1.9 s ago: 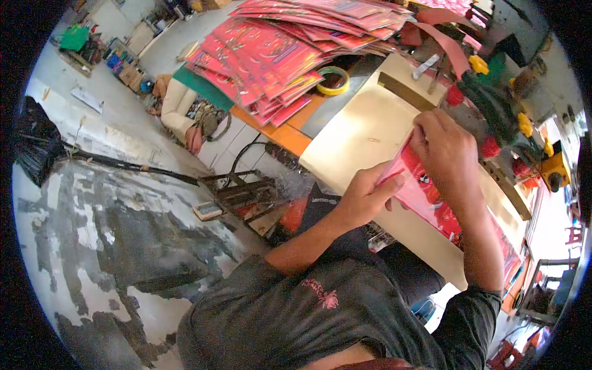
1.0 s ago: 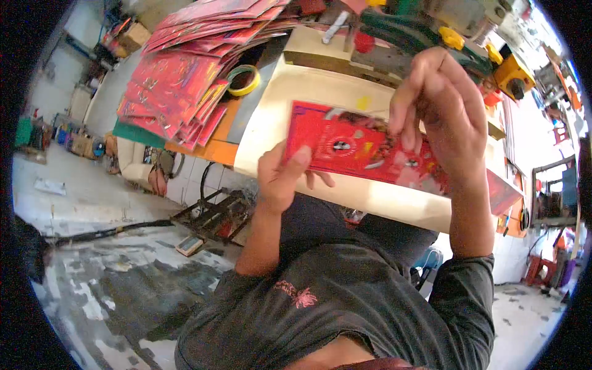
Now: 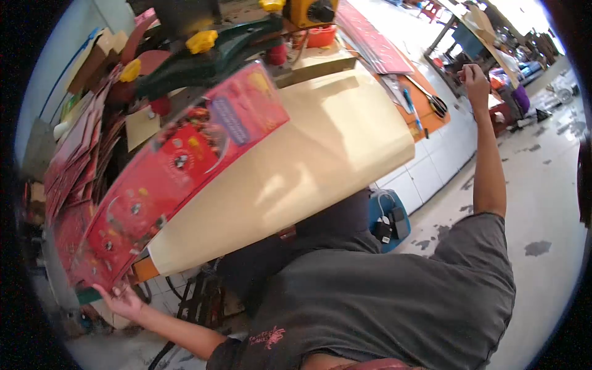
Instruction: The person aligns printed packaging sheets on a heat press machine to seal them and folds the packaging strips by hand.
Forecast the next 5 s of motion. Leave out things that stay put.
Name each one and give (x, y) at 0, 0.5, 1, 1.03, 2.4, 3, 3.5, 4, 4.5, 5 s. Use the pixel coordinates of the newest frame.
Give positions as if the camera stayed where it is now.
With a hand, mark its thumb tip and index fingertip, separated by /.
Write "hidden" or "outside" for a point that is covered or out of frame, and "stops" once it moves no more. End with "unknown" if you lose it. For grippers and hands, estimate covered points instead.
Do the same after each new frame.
long red printed packaging strip: (141, 200) (176, 201) (181, 196) (183, 194) (191, 190) (181, 182) (180, 179) (186, 181) (197, 180) (164, 228)
thin clear plastic trim: hidden hidden hidden hidden (351, 134) (357, 136) (377, 192) (307, 247) hidden hidden
left hand: (96, 285)/(97, 272) (102, 275)/(102, 264) (106, 272)/(108, 265) (107, 271)/(107, 264) (114, 265)/(114, 255) (110, 258)/(115, 250) (111, 255)/(113, 247) (112, 260)/(113, 250) (114, 259)/(114, 251) (132, 272)/(128, 264)
right hand: (466, 67)/(464, 68) (466, 41)/(458, 30) (447, 63)/(434, 54) (444, 66)/(431, 57) (390, 132)/(378, 122) (387, 134)/(384, 130) (388, 165)/(377, 160) (315, 251)/(304, 248) (339, 120)/(335, 107) (310, 156)/(313, 155)

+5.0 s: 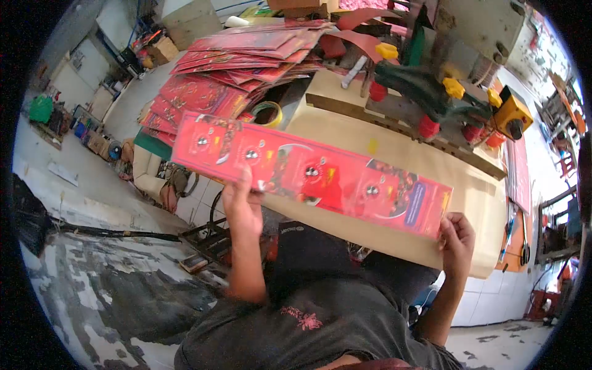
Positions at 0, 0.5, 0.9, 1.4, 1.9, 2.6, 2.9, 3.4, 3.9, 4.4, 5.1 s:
long red printed packaging strip: (310, 173) (223, 92) (245, 37) (238, 36) stops
long red printed packaging strip: (519, 171) (519, 171) (519, 171) (519, 171) (519, 171) (519, 171) (519, 171) (519, 171) (521, 157) (529, 164) (562, 207)
left hand: (244, 173)/(244, 165) (200, 91)/(202, 78) (227, 48)/(232, 58) (206, 104)/(233, 103) unknown
right hand: (444, 219)/(444, 220) (434, 213)/(431, 217) (431, 216)/(429, 220) (429, 220)/(427, 218) (427, 220)/(427, 219) (428, 220)/(427, 218) (430, 221)/(429, 219) (515, 208)/(510, 207) (523, 198)/(528, 215) (545, 203)/(542, 210) (562, 282)/(562, 274)

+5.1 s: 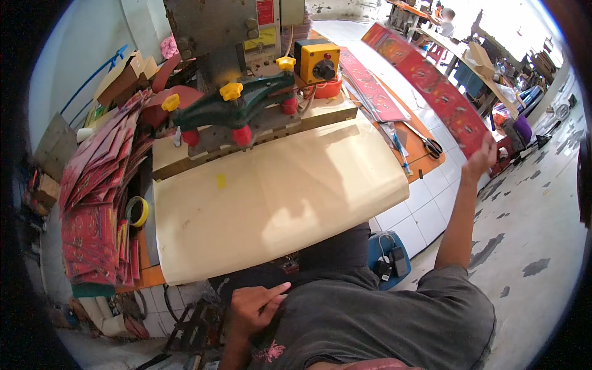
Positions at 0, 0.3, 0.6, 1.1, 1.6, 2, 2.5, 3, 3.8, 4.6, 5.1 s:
long red printed packaging strip: (435, 87) (451, 91) (361, 113) (263, 190) (255, 190) (264, 194) (264, 196) (256, 191) (268, 174) (261, 178) (253, 187)
left hand: (283, 296)/(286, 284) (256, 283)/(260, 273) (217, 277)/(224, 248) (131, 254)/(131, 245) (155, 228)/(156, 225) (154, 225)/(156, 221) (150, 226)/(152, 220) (146, 230)/(145, 225) (174, 232)/(153, 209) (158, 229)/(146, 217) (163, 251)/(160, 238)
right hand: (490, 134)/(486, 129) (487, 176)/(480, 168) (462, 165)/(450, 158) (382, 130)/(372, 131) (356, 134)/(350, 137) (360, 138)/(351, 134) (359, 138)/(351, 140) (359, 136)/(354, 140) (373, 124)/(366, 126) (366, 127)/(358, 131) (362, 130)/(353, 133)

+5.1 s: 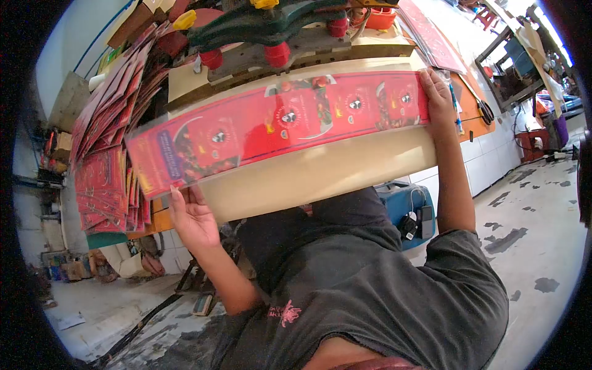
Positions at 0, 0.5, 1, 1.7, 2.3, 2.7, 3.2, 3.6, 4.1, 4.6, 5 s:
long red printed packaging strip: (287, 117) (259, 147) (256, 147) (260, 162) (262, 164) (260, 159) (257, 153) (247, 145) (261, 130) (266, 129) (285, 120)
left hand: (174, 193)/(172, 178) (245, 179)/(255, 170) (252, 179)/(267, 191) (259, 197)/(266, 193) (261, 199)/(264, 195) (263, 198)/(267, 193) (209, 195)/(208, 173) (208, 192)/(205, 172) (214, 177)/(218, 161) (224, 172)/(226, 158) (233, 166)/(247, 153)
right hand: (423, 71)/(411, 72) (406, 90)/(394, 94) (403, 88)/(394, 93) (404, 91)/(396, 96) (403, 89)/(395, 96) (406, 89)/(400, 95) (413, 92)/(397, 90) (434, 89)/(407, 86) (335, 138)/(321, 155) (338, 133)/(323, 150) (341, 129)/(327, 156)

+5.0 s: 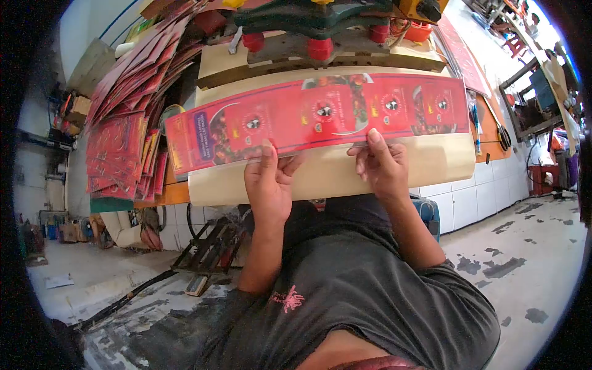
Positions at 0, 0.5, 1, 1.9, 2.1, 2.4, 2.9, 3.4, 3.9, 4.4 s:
long red printed packaging strip: (320, 112) (324, 111) (325, 111) (325, 112) (302, 110) (280, 126) (302, 134) (326, 134) (332, 130) (326, 98)
left hand: (262, 147)/(277, 137) (267, 149)/(298, 158) (268, 150)/(297, 163) (234, 151)/(257, 147) (213, 156)/(224, 145) (193, 170)/(200, 158) (180, 172)/(184, 166) (168, 177)/(167, 167) (182, 160)/(171, 145) (211, 112)/(206, 104)
right hand: (373, 130)/(355, 153) (379, 136)/(363, 153) (383, 134)/(368, 143) (380, 136)/(363, 147) (404, 123)/(377, 129) (463, 123)/(448, 113) (460, 127)/(447, 122) (471, 131)/(463, 122) (466, 127)/(458, 120) (434, 96)/(437, 88)

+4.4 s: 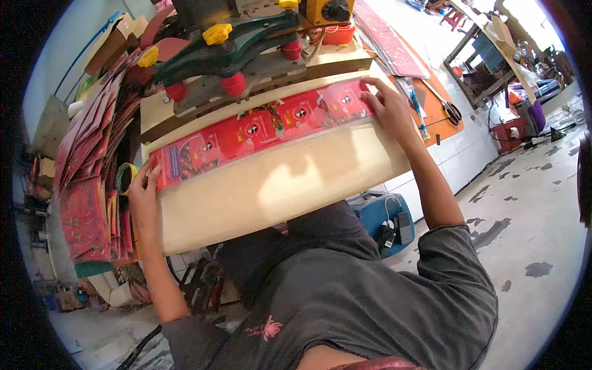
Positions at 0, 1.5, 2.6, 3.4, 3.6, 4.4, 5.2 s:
left hand: (155, 167)/(151, 159) (155, 157)/(152, 156) (155, 155)/(152, 155) (155, 158)/(152, 156) (154, 159)/(153, 157) (154, 160)/(152, 158) (156, 174)/(153, 171)
right hand: (363, 96)/(366, 86) (357, 85)/(360, 84) (362, 86)/(360, 82) (358, 86)/(359, 83) (358, 86)/(359, 84) (360, 86)/(359, 83) (373, 100)/(370, 97)

